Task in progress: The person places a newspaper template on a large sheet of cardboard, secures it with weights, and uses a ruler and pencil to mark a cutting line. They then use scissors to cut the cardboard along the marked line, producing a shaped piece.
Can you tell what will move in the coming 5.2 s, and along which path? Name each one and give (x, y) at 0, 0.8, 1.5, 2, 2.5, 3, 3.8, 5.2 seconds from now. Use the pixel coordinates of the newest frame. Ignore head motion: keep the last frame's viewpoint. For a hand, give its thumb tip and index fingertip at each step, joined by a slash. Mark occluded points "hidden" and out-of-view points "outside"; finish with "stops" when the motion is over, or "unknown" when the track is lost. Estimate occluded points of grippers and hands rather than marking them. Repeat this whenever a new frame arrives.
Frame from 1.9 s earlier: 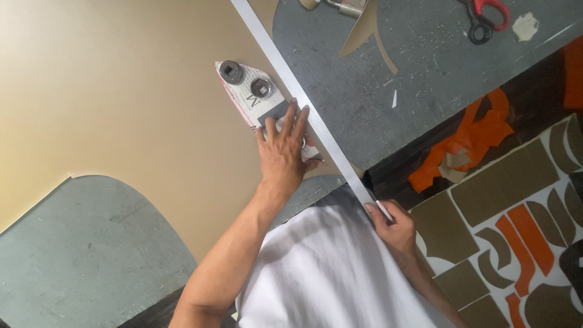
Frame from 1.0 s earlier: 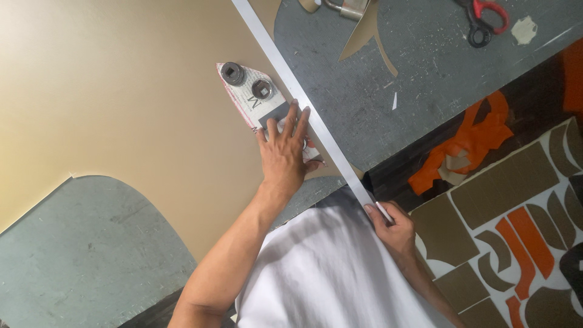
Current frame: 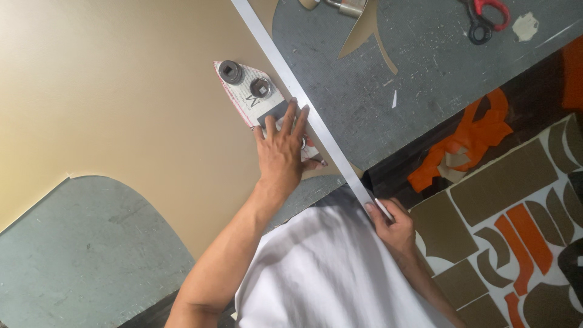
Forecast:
long metal ruler: (293, 89) (295, 75) (302, 73) (285, 55) (273, 51) (272, 46) (322, 6) outside
white pencil: (383, 210) (371, 162) (344, 127) (330, 123) (308, 98) (344, 147) (444, 199) outside
red and black scissors: (475, 7) (475, 7) (475, 7) (475, 7) (475, 7) (475, 7) (475, 7) (510, 11)
left hand: (319, 173)/(303, 107) (302, 110)/(299, 98) (299, 68)/(293, 1) (278, 32)/(285, 9) (281, 54)/outside (282, 51)/outside (294, 57)/(277, 25) (329, 183)/(298, 139)
right hand: (370, 208)/(372, 205) (376, 158)/(365, 143) (333, 124)/(331, 114) (321, 121)/(314, 107) (301, 99)/(294, 81) (329, 139)/(324, 124) (435, 183)/(425, 181) (535, 51)/(535, 21)

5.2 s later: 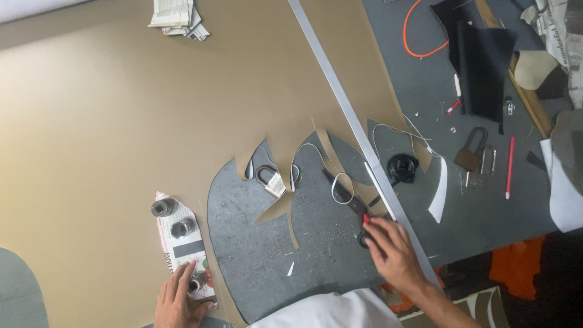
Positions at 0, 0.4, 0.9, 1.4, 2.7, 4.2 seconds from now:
red and black scissors: (359, 208) (365, 209) (360, 247) (295, 325) outside outside
left hand: (212, 308)/(192, 261) (211, 305)/(200, 266) (205, 310)/(196, 266) (211, 308)/(200, 268) (221, 306)/(206, 260) (222, 307)/(207, 260)
right hand: (368, 244)/(367, 224) (374, 246)/(373, 220) (366, 278)/(367, 239) outside outside outside

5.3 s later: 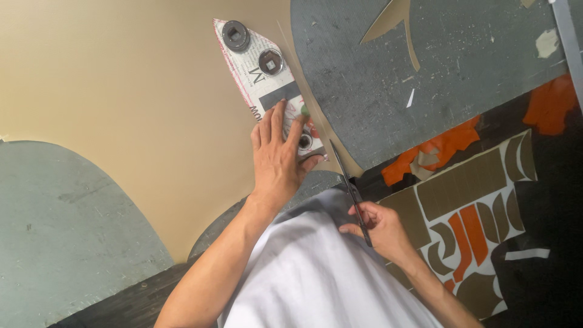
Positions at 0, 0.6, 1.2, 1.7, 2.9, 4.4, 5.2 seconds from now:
red and black scissors: (352, 191) (350, 187) (347, 178) (343, 167) (338, 152) (327, 123) (329, 110)
right hand: (342, 230)/(350, 218) (339, 225)/(348, 214) (336, 217)/(346, 204) (330, 208)/(342, 196) (326, 193)/(336, 182) (319, 165)/(331, 155) (321, 151)/(330, 140)

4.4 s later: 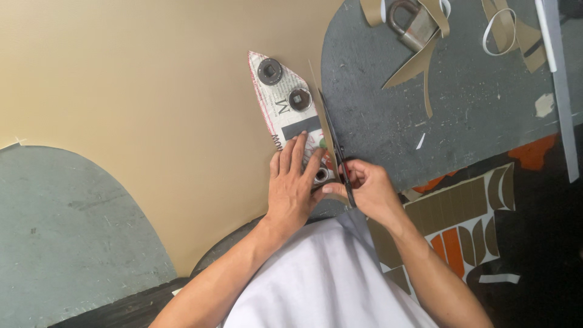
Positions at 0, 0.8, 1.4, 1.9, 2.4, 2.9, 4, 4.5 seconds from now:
red and black scissors: (337, 150) (340, 138) (343, 143) (342, 140) (348, 134) (353, 128) (350, 119) (341, 109)
left hand: (323, 191)/(321, 148) (331, 191)/(322, 144) (255, 98)/(253, 71) (256, 90)/(251, 63) (255, 91)/(249, 64) (257, 94)/(250, 68) (266, 106)/(258, 79) (266, 107)/(256, 78)
right hand: (327, 191)/(338, 181) (331, 178)/(338, 167) (337, 181)/(342, 170) (337, 179)/(344, 170) (349, 173)/(354, 163) (360, 167)/(363, 154) (361, 156)/(365, 142) (354, 144)/(358, 130)

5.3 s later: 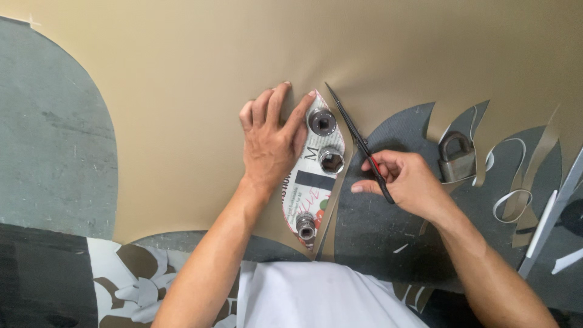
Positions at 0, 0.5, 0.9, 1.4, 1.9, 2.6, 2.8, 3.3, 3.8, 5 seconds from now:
red and black scissors: (362, 146) (358, 136) (353, 132) (323, 102) (352, 89) (368, 253) (369, 246) (411, 228) (371, 240) (360, 244)
small silver socket weight: (306, 228) (306, 228) (306, 228) (306, 228) (306, 228) (306, 228) (306, 228) (323, 213) (334, 224) (334, 224)
thin tan cardboard strip with white backing: (335, 204) (335, 204) (335, 204) (335, 204) (335, 204) (335, 204) (335, 204) (417, 181) (429, 192) (429, 192)
left hand: (303, 122)/(311, 94) (301, 124)/(310, 95) (300, 122)/(309, 94) (301, 125)/(306, 94) (305, 106)/(317, 80) (259, 138)/(259, 113) (289, 185)/(293, 161) (314, 213)/(321, 192) (304, 214)/(296, 200) (323, 220)/(323, 215)
right hand: (355, 189)/(364, 173) (352, 180)/(362, 166) (346, 178)/(358, 160) (317, 147)/(345, 100) (347, 136)/(387, 97) (355, 287)/(367, 264) (360, 284)/(365, 262) (395, 261)/(402, 245) (371, 283)/(375, 254) (355, 284)/(364, 262)

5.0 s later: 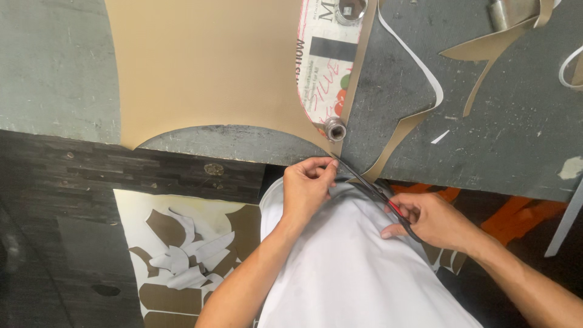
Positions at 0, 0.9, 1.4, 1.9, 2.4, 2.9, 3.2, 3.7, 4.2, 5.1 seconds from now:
red and black scissors: (381, 196) (375, 194) (366, 189) (360, 185) (351, 180) (346, 178) (342, 174) (338, 169) (333, 165) (328, 158)
left hand: (336, 164)/(337, 164) (337, 168)/(336, 169) (336, 172)/(336, 173) (336, 175)/(335, 176) (332, 179)/(331, 180) (325, 185)/(323, 184) (319, 190)/(318, 186) (312, 192)/(312, 190) (307, 196)/(307, 194) (293, 112)/(283, 109)
right hand: (380, 237)/(388, 218) (374, 233)/(383, 216) (368, 230)/(376, 213) (358, 224)/(367, 207) (348, 220)/(357, 204) (338, 215)/(347, 202) (332, 209)/(342, 196) (323, 204)/(333, 194) (316, 199)/(327, 191) (307, 191)/(319, 185)

